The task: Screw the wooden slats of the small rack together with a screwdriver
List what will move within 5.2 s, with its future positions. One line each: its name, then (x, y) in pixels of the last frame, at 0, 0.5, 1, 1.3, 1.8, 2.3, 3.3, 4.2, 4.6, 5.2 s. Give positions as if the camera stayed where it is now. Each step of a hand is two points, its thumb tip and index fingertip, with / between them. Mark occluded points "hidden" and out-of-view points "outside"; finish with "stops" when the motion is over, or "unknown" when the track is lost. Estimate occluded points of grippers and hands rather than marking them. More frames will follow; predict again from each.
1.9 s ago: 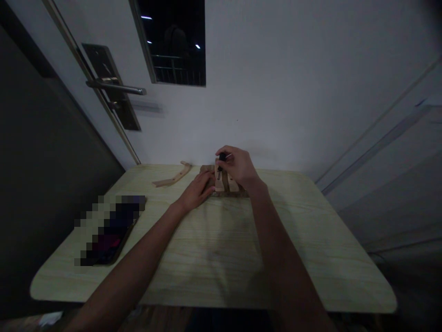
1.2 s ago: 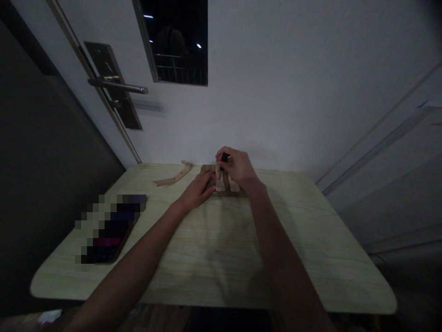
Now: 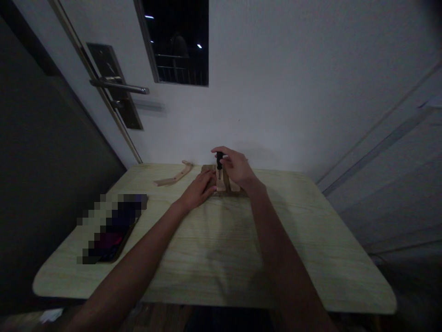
right hand: (224, 162)/(211, 153) (220, 164)/(212, 156) (220, 163)/(214, 153) (219, 164)/(217, 153) (219, 164)/(214, 153) (220, 164)/(217, 151) (224, 162)/(222, 152) (225, 162)/(220, 155) (224, 163)/(221, 155) (220, 161)/(218, 152)

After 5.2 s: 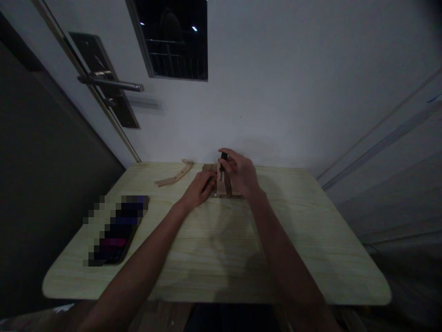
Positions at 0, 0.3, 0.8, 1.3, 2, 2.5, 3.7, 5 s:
left hand: (215, 183)/(218, 178) (216, 175)/(215, 164) (229, 167)/(226, 156) (230, 166)/(233, 157) (224, 166)/(231, 159) (226, 165)/(230, 159) (228, 166)/(230, 157) (225, 162)/(228, 155)
right hand: (221, 161)/(219, 151) (223, 161)/(218, 151) (245, 159)/(239, 153) (245, 174)/(245, 165) stops

